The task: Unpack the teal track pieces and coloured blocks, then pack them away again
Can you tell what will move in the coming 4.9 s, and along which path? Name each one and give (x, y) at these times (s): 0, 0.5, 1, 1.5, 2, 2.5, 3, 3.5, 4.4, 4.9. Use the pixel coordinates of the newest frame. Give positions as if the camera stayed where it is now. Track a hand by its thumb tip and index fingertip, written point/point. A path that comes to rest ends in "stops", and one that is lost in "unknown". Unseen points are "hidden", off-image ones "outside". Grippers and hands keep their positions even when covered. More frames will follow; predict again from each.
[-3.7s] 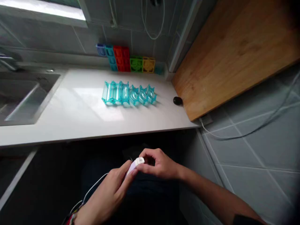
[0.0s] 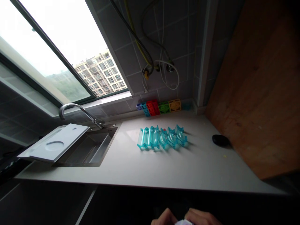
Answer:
lilac and white snake twist puzzle: hidden hidden (184, 220) (185, 214) (184, 218) (187, 222) (182, 222) outside outside outside

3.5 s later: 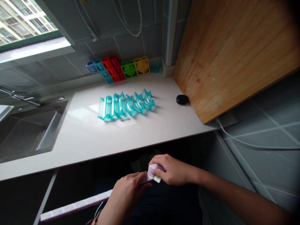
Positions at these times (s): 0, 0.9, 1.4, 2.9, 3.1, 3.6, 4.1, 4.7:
lilac and white snake twist puzzle: (105, 196) (142, 194) (142, 177) (146, 171) (148, 172) (140, 200) (142, 176) (144, 165)
left hand: (147, 184)/(147, 184) (152, 208)/(149, 201) (149, 185)/(147, 171) (148, 179)/(149, 178) (150, 177)/(149, 189) (149, 212)/(146, 214) (149, 184)/(148, 178) (148, 171)/(148, 168)
right hand: (152, 172)/(149, 173) (154, 188)/(148, 188) (154, 159)/(151, 159) (153, 166)/(151, 166) (151, 175)/(150, 173) (153, 203)/(143, 202) (153, 187)/(151, 174) (155, 165)/(149, 156)

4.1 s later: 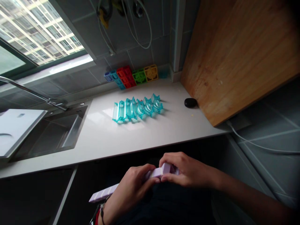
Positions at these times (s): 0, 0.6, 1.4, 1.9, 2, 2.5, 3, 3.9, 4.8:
lilac and white snake twist puzzle: (153, 174) (154, 164) (147, 171) (114, 186) (113, 189) (116, 181) (160, 196) (163, 165) (160, 163)
left hand: (159, 181)/(158, 176) (158, 170)/(158, 167) (154, 180)/(154, 169) (156, 177)/(151, 182) (157, 183)/(152, 184) (154, 181)/(153, 178) (164, 213)/(161, 206) (159, 167)/(161, 167) (159, 169)/(158, 165)
right hand: (163, 184)/(161, 172) (164, 164)/(159, 155) (165, 169)/(157, 163) (166, 170)/(158, 170) (165, 172)/(161, 173) (163, 180)/(163, 173) (171, 210)/(172, 203) (168, 156)/(168, 159) (167, 166)/(169, 164)

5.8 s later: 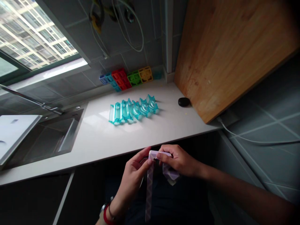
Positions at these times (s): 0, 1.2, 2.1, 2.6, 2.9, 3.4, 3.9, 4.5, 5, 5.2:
lilac and white snake twist puzzle: (155, 156) (153, 155) (148, 154) (148, 153) (149, 156) (148, 158) (150, 153) (153, 148) (157, 143) (157, 143)
left hand: (153, 160)/(153, 151) (153, 153)/(152, 153) (146, 149)/(145, 145) (153, 156)/(154, 151) (154, 154)/(159, 153) (143, 140)/(158, 144) (153, 148)/(152, 136) (147, 146)/(142, 137) (154, 148)/(152, 139) (154, 148)/(155, 144)
right hand: (156, 156)/(160, 164) (159, 157)/(161, 158) (160, 162)/(154, 152) (161, 165)/(157, 158) (163, 163)/(155, 162) (158, 156)/(156, 148) (158, 160)/(157, 150) (159, 159)/(169, 139) (158, 155)/(156, 149) (158, 155)/(156, 150)

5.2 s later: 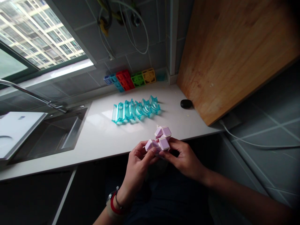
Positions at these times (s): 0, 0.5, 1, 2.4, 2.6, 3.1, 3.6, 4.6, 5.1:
lilac and white snake twist puzzle: (158, 143) (157, 141) (159, 152) (88, 133) (89, 143) (95, 166) (81, 193) (92, 187) (113, 171)
left hand: (156, 148)/(156, 144) (158, 152)/(153, 146) (158, 163)/(152, 150) (70, 138)/(89, 129) (75, 147)/(92, 137) (101, 169)/(103, 160) (87, 193)/(76, 189) (102, 198)/(101, 185) (120, 189)/(119, 169)
right hand: (160, 155)/(157, 149) (160, 156)/(162, 148) (169, 143)/(163, 143) unknown

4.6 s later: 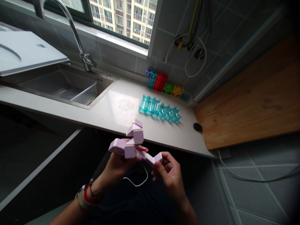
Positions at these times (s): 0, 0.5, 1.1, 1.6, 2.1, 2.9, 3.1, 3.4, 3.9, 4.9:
lilac and white snake twist puzzle: (132, 149) (147, 145) (152, 140) (156, 140) (158, 143) (158, 139) (155, 137) (158, 141) (157, 141) (162, 142)
left hand: (141, 160)/(141, 150) (154, 160)/(153, 146) (162, 154)/(155, 143) (164, 159)/(158, 145) (165, 163)/(161, 148) (161, 148)/(161, 142) (159, 144)/(159, 139) (160, 145)/(162, 142) (160, 149)/(162, 143) (168, 161)/(166, 150)
right hand: (155, 162)/(156, 161) (166, 148)/(162, 161) (165, 152)/(163, 151) (160, 151)/(164, 155) (166, 162)/(162, 160) (168, 148)/(163, 150) (173, 149)/(167, 151) (176, 146)/(168, 151) (173, 145)/(167, 151) (162, 155)/(164, 154)

